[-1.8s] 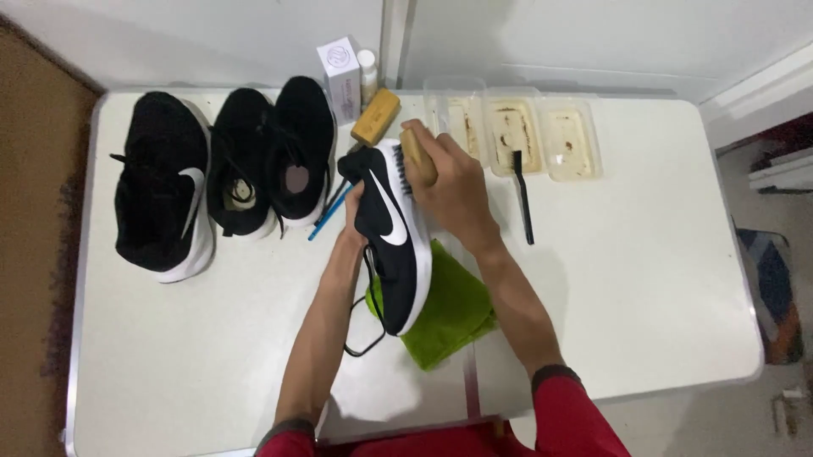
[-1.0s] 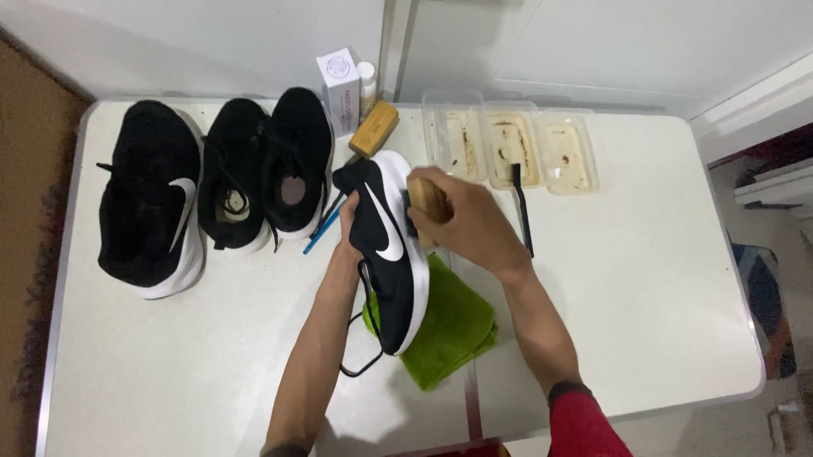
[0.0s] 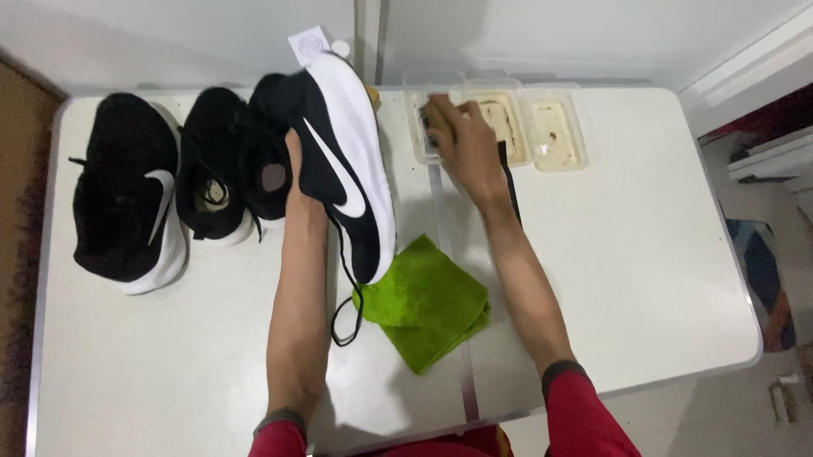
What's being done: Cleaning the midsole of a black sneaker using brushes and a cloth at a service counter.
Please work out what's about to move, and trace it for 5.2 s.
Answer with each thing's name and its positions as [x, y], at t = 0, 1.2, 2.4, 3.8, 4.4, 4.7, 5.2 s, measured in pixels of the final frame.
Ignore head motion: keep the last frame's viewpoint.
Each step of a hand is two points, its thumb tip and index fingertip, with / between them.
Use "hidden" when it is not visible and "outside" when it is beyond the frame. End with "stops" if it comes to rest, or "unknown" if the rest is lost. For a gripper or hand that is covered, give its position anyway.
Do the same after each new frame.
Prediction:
black sneaker with white swoosh and midsole: [346, 171] [362, 158] [365, 159] [359, 164] [361, 166] [352, 168] [363, 163]
wooden brush with dark bristles: [438, 122] [428, 145] [423, 149] [422, 174] [427, 183] [421, 199] [435, 186]
left hand: [334, 105]/[354, 110] [329, 99]/[338, 84] [335, 95]/[313, 64] [307, 111]/[297, 90] [315, 130]/[307, 106] [295, 140]/[279, 118] [336, 127]/[330, 119]
right hand: [430, 131]/[432, 97] [411, 183]/[421, 118] [412, 172]/[421, 121] [424, 193]/[415, 147] [429, 206]/[422, 161] [424, 226]/[416, 176] [427, 212]/[424, 167]

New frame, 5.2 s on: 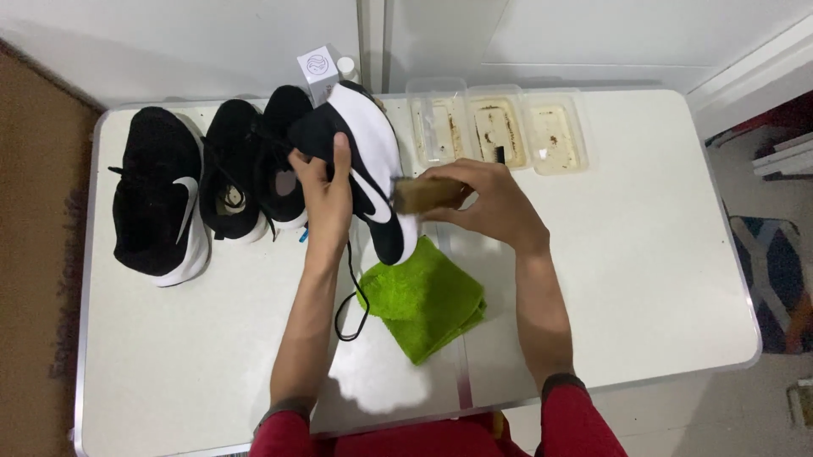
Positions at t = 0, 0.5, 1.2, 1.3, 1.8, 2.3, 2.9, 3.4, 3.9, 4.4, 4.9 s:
black sneaker with white swoosh and midsole: [365, 171] [360, 173] [367, 168] [364, 168] [368, 167] [367, 171] [383, 178] [367, 174] [360, 173] [366, 176] [359, 172]
wooden brush with dark bristles: [428, 194] [424, 199] [388, 172] [396, 196] [424, 210] [411, 189] [412, 177] [412, 212] [415, 212] [395, 141] [421, 235]
left hand: [338, 141]/[335, 131] [348, 145]/[344, 177] [348, 138]/[351, 169] [338, 136]/[348, 164] [349, 130]/[343, 179] [357, 135]/[340, 179] [368, 142]/[384, 180] [337, 139]/[364, 166] [326, 135]/[355, 154] [337, 139]/[365, 162] [324, 134]/[349, 158]
right hand: [421, 218]/[418, 177] [407, 216]/[426, 186] [368, 183]/[393, 139] [381, 202]/[402, 160] [412, 213]/[430, 172] [395, 194]/[417, 153] [394, 184]/[420, 140] [398, 218]/[413, 176] [402, 217]/[415, 176] [378, 149]/[396, 102] [407, 242]/[421, 200]

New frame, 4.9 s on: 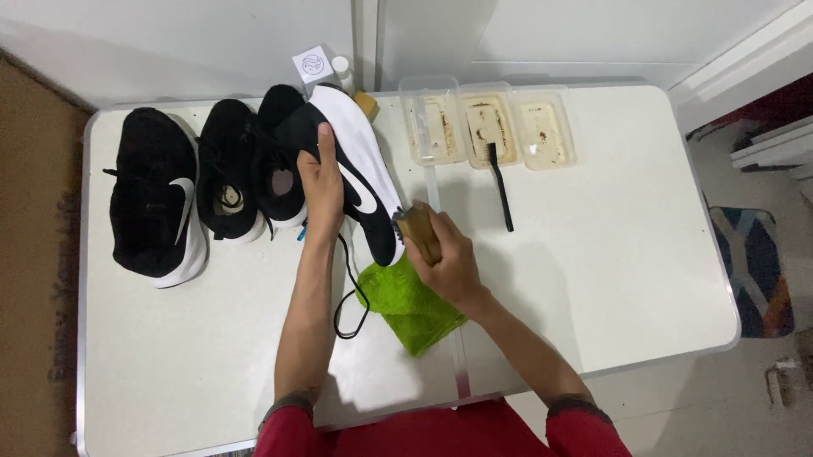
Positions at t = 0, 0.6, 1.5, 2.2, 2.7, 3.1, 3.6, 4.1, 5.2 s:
black sneaker with white swoosh and midsole: [356, 173] [372, 181] [353, 177] [369, 180] [368, 178] [368, 180] [370, 178] [365, 180] [353, 182]
wooden brush with dark bristles: [418, 232] [399, 146] [435, 206] [459, 182] stops
green microfiber cloth: [412, 300] [412, 300] [412, 300] [412, 300] [412, 300] [416, 306] [443, 299] [473, 218] [396, 227]
left hand: [320, 136]/[345, 159] [352, 136]/[380, 160] [317, 144]/[342, 152] [338, 129]/[352, 122] [339, 132]/[354, 128] [344, 145]/[363, 149] [337, 148]/[359, 169] [336, 146]/[360, 163] [322, 147]/[342, 165]
right hand: [404, 240]/[417, 199] [380, 149]/[402, 105] [429, 211]/[434, 183] [448, 194]/[472, 170] [411, 266]/[414, 235] [405, 302]/[414, 251] [467, 285]/[438, 268] [500, 207]/[519, 182] [403, 252]/[395, 215]

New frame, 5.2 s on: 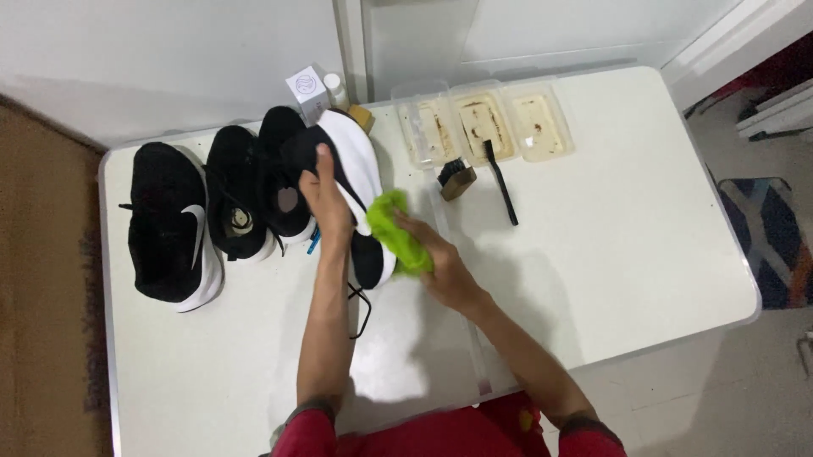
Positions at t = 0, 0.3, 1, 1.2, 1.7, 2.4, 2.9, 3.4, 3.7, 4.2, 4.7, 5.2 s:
black sneaker with white swoosh and midsole: [353, 193] [340, 201] [370, 206] [357, 201] [347, 195] [356, 220] [348, 218] [382, 229] [378, 225] stops
wooden brush with dark bristles: [456, 179] [456, 179] [456, 179] [456, 179] [456, 179] [456, 179] [456, 179] [456, 179] [450, 171] [433, 127] [413, 124] [426, 222]
green microfiber cloth: [398, 232] [429, 251] [394, 190] [400, 223] [426, 289] [450, 293] stops
left hand: [319, 163]/[340, 177] [289, 147]/[302, 169] [336, 150]/[369, 166] [322, 161]/[350, 161] [307, 169]/[321, 162] [349, 247]/[309, 222] [390, 251]/[389, 236] [422, 271]/[412, 252] [389, 250]/[423, 227] [412, 233]/[415, 244] [419, 228]/[419, 238] [400, 235]/[414, 239]
right hand: [407, 255]/[396, 220] [440, 253]/[437, 220] [415, 225]/[379, 178] [424, 250]/[381, 223] [451, 303]/[415, 291] [408, 257]/[404, 212] [428, 273]/[401, 241] [448, 203]/[473, 156] [440, 184]/[456, 152] [431, 131]/[431, 99] [415, 134]/[405, 110] [426, 228]/[398, 199]

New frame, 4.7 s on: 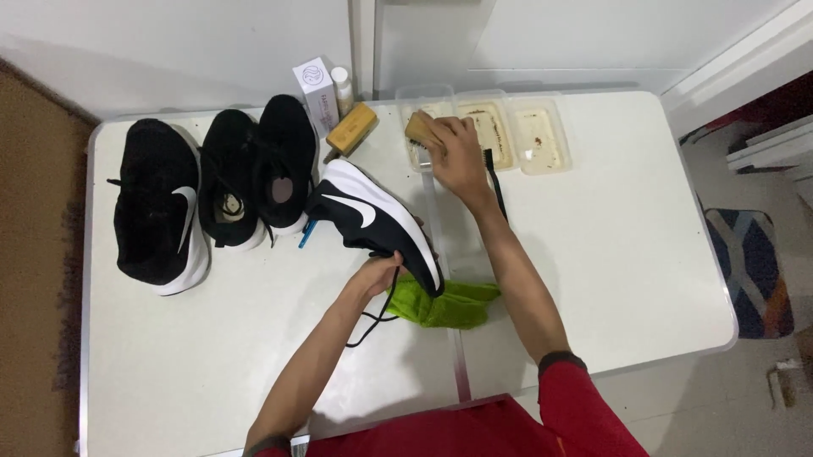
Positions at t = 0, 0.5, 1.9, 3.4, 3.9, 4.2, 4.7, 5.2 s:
wooden brush with dark bristles: [423, 131] [431, 232] [426, 225] [440, 264] [395, 186] [403, 193] [452, 246] [398, 186]
left hand: [419, 236]/[416, 244] [398, 240]/[410, 245] [405, 248]/[404, 237] [406, 240]/[403, 226] [411, 232]/[405, 221] stops
right hand: [424, 141]/[417, 116] [431, 239]/[405, 207] [414, 231]/[401, 197] [427, 267]/[418, 239] [386, 182]/[374, 168] [395, 194]/[382, 174] [446, 251]/[442, 219] [385, 193]/[382, 163]

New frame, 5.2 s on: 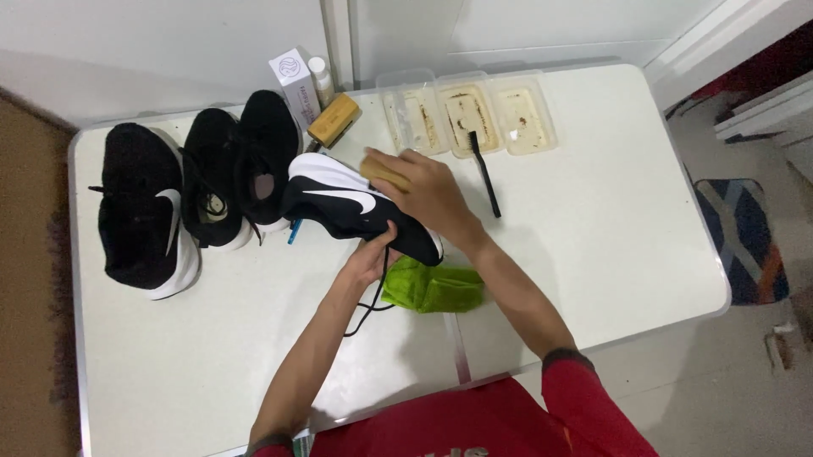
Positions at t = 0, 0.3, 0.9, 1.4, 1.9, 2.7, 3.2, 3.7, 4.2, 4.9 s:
wooden brush with dark bristles: [384, 174] [410, 195] [450, 236] [387, 174] [445, 235] [395, 183] [415, 111] [419, 122] [443, 217] [411, 178]
right hand: [371, 182]/[366, 152] [409, 198]/[399, 162] [441, 250]/[457, 218] [381, 177]/[363, 156] [439, 241]/[454, 208] [395, 187]/[380, 161] [423, 123]/[420, 82] [425, 124]/[424, 78] [435, 216]/[432, 192] [385, 180]/[383, 158]

